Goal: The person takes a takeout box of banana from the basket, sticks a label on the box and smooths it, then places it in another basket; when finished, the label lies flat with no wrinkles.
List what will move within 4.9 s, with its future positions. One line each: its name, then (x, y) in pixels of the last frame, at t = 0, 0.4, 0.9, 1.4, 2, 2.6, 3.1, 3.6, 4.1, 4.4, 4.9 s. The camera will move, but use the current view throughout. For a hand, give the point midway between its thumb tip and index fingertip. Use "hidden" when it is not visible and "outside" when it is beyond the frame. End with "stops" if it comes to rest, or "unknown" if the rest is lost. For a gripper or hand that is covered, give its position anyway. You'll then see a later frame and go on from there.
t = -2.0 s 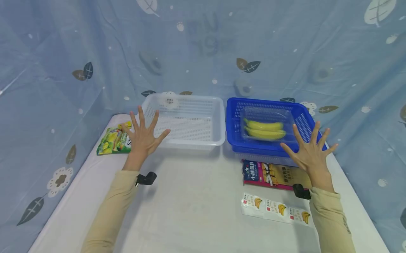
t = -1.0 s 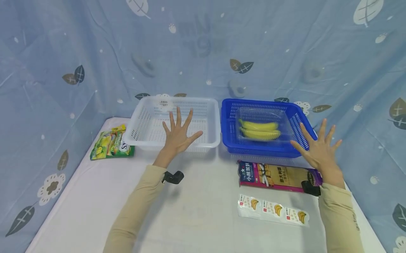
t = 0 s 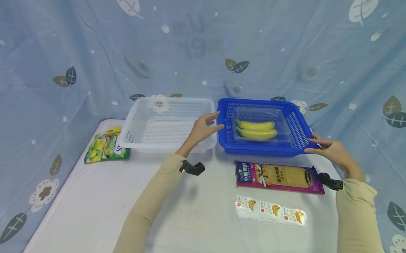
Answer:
left hand: (223, 118) (233, 118) (240, 119) (243, 115) (243, 119) (248, 121) (253, 123) (257, 126) (254, 124) (252, 124) (248, 123)

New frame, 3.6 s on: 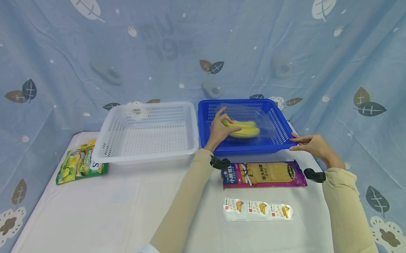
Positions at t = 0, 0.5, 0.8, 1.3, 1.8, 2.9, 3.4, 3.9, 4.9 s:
clear plastic box of bananas: (245, 126) (244, 124) (245, 124) (243, 123) (243, 125) (243, 129) (238, 135) (230, 145) (209, 169)
left hand: (237, 126) (233, 124) (232, 125) (228, 124) (226, 125) (224, 132) (214, 140) (201, 153) (177, 190)

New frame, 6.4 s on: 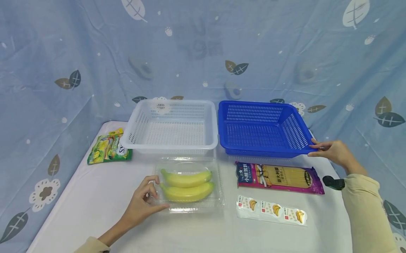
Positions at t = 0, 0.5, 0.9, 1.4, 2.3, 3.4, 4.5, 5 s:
clear plastic box of bananas: (188, 185) (184, 186) (181, 182) (180, 178) stops
left hand: (162, 204) (151, 205) (149, 201) (147, 195) (147, 193) (225, 199) (242, 201) (243, 202)
right hand: (311, 151) (311, 151) (311, 151) (311, 151) (313, 150) (305, 186) (265, 201) (262, 202)

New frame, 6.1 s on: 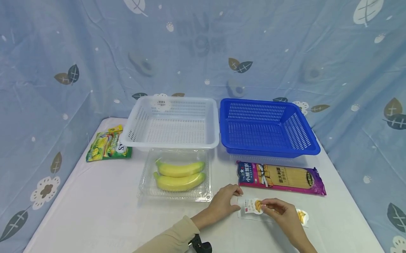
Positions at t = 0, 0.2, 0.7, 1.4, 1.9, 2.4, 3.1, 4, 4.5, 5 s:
white banana label sticker: (254, 206) (256, 203) (262, 200) (259, 199) (256, 195) (253, 189) (243, 180) (226, 169) (209, 169) (199, 171)
left hand: (243, 203) (244, 203) (239, 201) (169, 184) (151, 184) stops
right hand: (263, 206) (267, 206) (272, 203) (268, 200) (265, 197) (263, 192) (253, 182) (235, 170) (220, 170) (210, 171)

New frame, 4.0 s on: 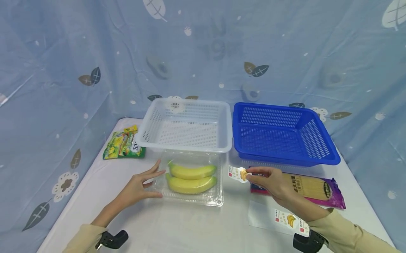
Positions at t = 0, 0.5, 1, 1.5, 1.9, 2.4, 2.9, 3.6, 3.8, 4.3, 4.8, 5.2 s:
white banana label sticker: (238, 174) (221, 173) (211, 175) (203, 170) (201, 170) (196, 172) (190, 170) (191, 170) (192, 170) stops
right hand: (248, 176) (232, 174) (221, 175) (212, 170) (207, 166) (199, 167) (192, 167) (190, 162) (189, 158) (190, 160) (190, 164) (188, 170)

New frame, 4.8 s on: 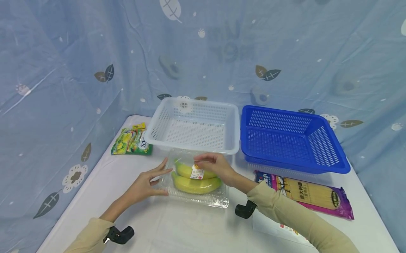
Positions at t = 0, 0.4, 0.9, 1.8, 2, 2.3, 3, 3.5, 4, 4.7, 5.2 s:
clear plastic box of bananas: (197, 178) (197, 178) (197, 178) (197, 178) (197, 178) (197, 178) (198, 177) (197, 180) (198, 180) (198, 170) (200, 156)
white banana label sticker: (197, 171) (197, 173) (198, 167) (198, 171) (198, 171) (198, 171) (199, 170) (199, 173) (202, 171) (203, 159) (205, 145)
left hand: (170, 183) (171, 183) (171, 183) (156, 142) (154, 139) (153, 143) stops
right hand: (197, 164) (195, 169) (192, 179) (213, 190) (212, 192) (211, 190) (213, 196) (216, 199) (221, 198) (224, 184) (225, 169)

